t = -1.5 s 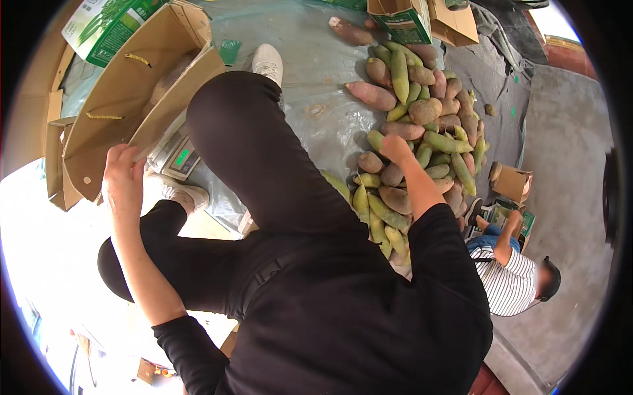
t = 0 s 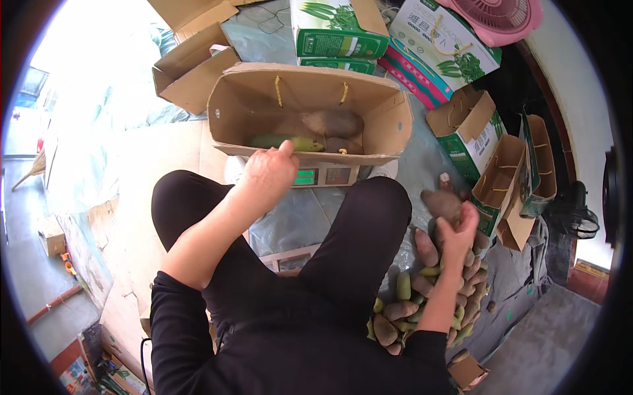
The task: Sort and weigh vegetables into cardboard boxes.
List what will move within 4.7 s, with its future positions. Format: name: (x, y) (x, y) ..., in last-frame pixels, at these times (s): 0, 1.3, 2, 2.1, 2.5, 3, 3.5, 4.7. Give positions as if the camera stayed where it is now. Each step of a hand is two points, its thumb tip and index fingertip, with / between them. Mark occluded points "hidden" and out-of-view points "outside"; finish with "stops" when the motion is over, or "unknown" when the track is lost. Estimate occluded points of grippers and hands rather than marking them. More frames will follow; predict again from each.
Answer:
small reddish-brown radish: (442, 204) (289, 117) stops
large brown radish: (386, 329) (386, 329) (385, 330) (383, 325) (389, 307) (431, 144) (343, 138) (343, 138)
left hand: (288, 174)/(282, 169) (284, 165)/(289, 148) (289, 157)/(296, 145) (291, 159)/(297, 147) (297, 171)/(297, 160) (298, 174)/(302, 160) (296, 173)/(297, 161) (289, 156)/(294, 145)
right hand: (441, 222)/(465, 204) (440, 236)/(443, 228) (378, 332)/(395, 324) (375, 335)/(393, 324) (391, 317)/(405, 305) (431, 178)/(446, 142) (388, 129)/(393, 108) (402, 335)/(402, 333)

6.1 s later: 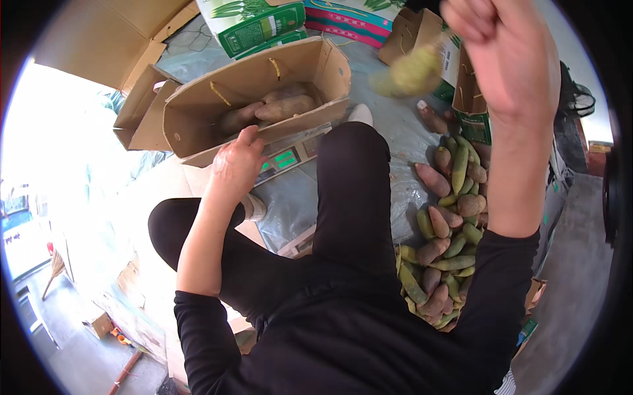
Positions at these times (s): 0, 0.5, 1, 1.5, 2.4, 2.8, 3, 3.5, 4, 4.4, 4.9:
green radish with root tail: (410, 72) (230, 127) hidden hidden (231, 133) stops
tapered pinkish radish: (438, 221) (438, 221) (438, 221) (438, 221) (422, 213) (413, 111) (340, 64) (282, 89) stops
left hand: (260, 161)/(259, 145) (260, 162)/(258, 148) (250, 157)/(253, 139) (241, 147)/(247, 134) (243, 144)/(246, 136) (224, 133)/(225, 127) (222, 133)/(223, 127) (217, 137)/(218, 128) (206, 132)/(209, 124) (211, 131)/(213, 124) (215, 134)/(216, 127)
right hand: outside (254, 43)/(247, 50) (440, 191)/(439, 191) (438, 235)/(447, 229) (418, 221)/(425, 216) (411, 140)/(418, 113) (359, 91)/(361, 57) (403, 119)/(408, 101) (416, 257)/(421, 255) (397, 261)/(400, 259) (389, 259)/(396, 260)

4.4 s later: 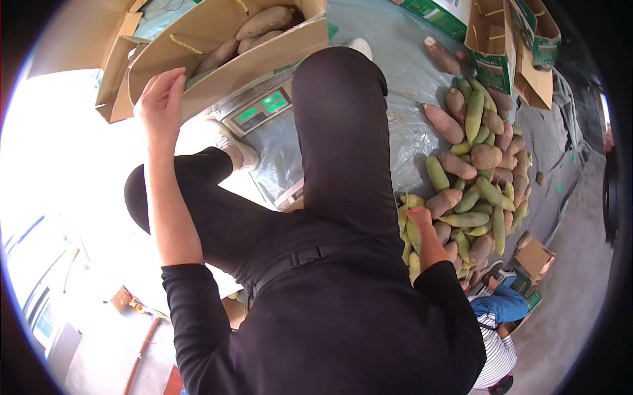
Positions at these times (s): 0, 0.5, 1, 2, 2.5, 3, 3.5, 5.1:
cardboard box with yellow rope handles: (229, 49) (229, 49) (229, 49) (229, 49) (229, 49) (229, 49) (229, 49) (173, 85)
long green radish with thin root: (405, 219) hidden hidden (442, 73) (196, 35) (191, 62) (200, 57) (189, 75)
left hand: (178, 77)/(181, 69) (183, 79)/(184, 72) (181, 83)/(183, 75) (194, 87)/(193, 78) (195, 81)/(193, 72) (187, 77)/(186, 70) (188, 74)/(186, 66) (145, 137)/(147, 132)
right hand: (408, 213)/(412, 211) (401, 210)/(408, 212) (398, 205)/(403, 203) (485, 85)/(481, 83) outside (413, 28)/(410, 23) (406, 49)/(401, 46) outside

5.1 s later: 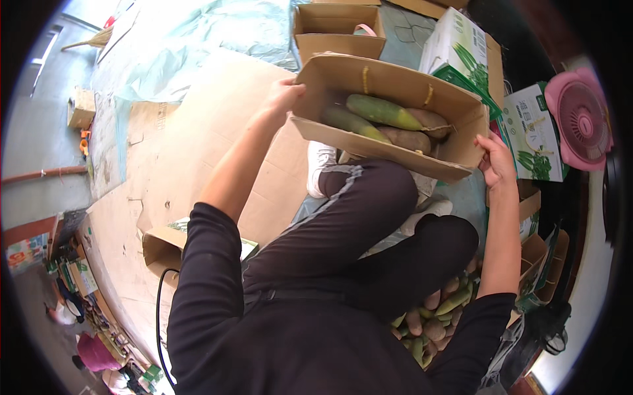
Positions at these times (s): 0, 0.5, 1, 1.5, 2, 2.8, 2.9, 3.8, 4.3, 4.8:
cardboard box with yellow rope handles: (390, 117) (227, 147) (200, 196) (221, 207) (221, 207) hidden hidden hidden hidden hidden
green and white printed cardboard box: (550, 269) (550, 269) (550, 269) (550, 269) (550, 269) (550, 269) (550, 269) (550, 269) (544, 273) (551, 304)
left hand: (304, 88)/(307, 87) (168, 163)/(171, 162) (158, 194)/(150, 191) (281, 173)/(283, 157) (247, 183)/(248, 177) (285, 170)/(290, 169) (289, 146)/(292, 143) (421, 152)/(430, 146) (408, 142)/(414, 135) (409, 139)/(417, 135)
right hand: (477, 137)/(475, 128) (284, 142)/(294, 118) (253, 191)/(248, 180) (407, 126)/(401, 111) (474, 246)/(474, 239) (384, 268)/(382, 267) (386, 270)/(382, 269) (522, 285)/(530, 283) (532, 272)/(537, 272) (567, 319)/(570, 319)

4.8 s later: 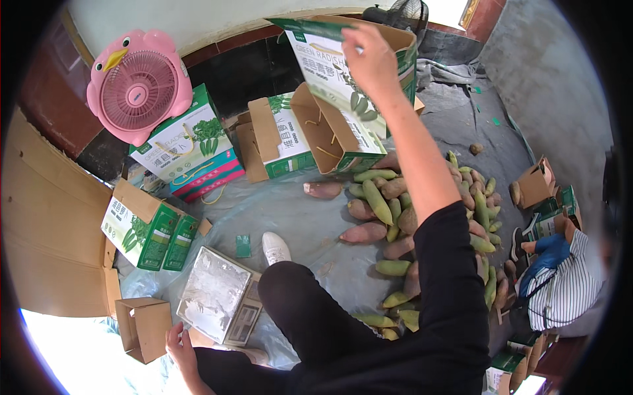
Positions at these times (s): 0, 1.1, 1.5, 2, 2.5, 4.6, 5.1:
green and white printed cardboard box: (351, 69) (173, 292) (199, 343) (198, 323) (180, 304) (186, 303) (186, 303)
long green radish: (442, 271) (442, 271) (442, 271) (442, 271) (442, 271) hidden (390, 204)
left hand: (185, 333)/(182, 324) (159, 343)/(143, 330) (172, 371)/(169, 368) (184, 356)/(184, 353) (194, 335)/(189, 335) outside unknown

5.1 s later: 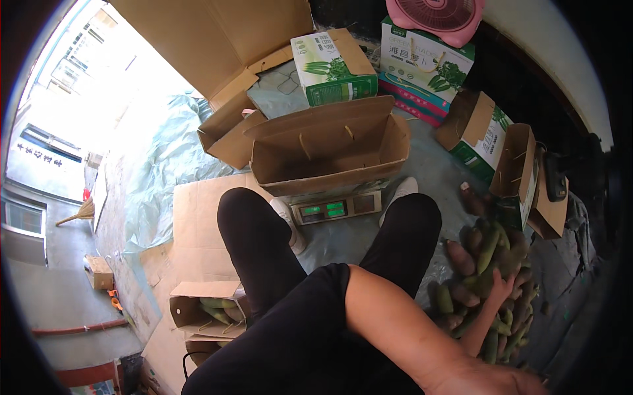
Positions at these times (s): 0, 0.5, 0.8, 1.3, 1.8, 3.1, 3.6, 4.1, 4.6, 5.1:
long green radish: (508, 259) (342, 129) (298, 161) hidden hidden (318, 166) stops
plump reddish-brown radish: (453, 327) (453, 327) (453, 327) (453, 327) (448, 324) (498, 204) (352, 154) hidden hidden hidden
right hand: (500, 272)/(509, 268) (364, 148)/(367, 116) (315, 161)/(315, 157) (395, 149)/(401, 133) (443, 324)/(446, 327) (481, 225)/(502, 207) (343, 153)/(343, 141) (452, 187)/(458, 178) (471, 319)/(470, 320) (496, 341)/(485, 341)

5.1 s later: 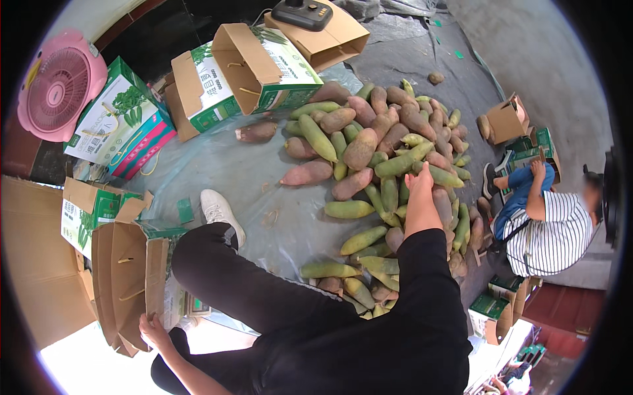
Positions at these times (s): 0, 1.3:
thick green radish: (407, 188) (103, 300)
left hand: (154, 317)/(143, 314) (163, 316)/(160, 316)
right hand: (427, 160)/(420, 170) (160, 244)/(135, 225)

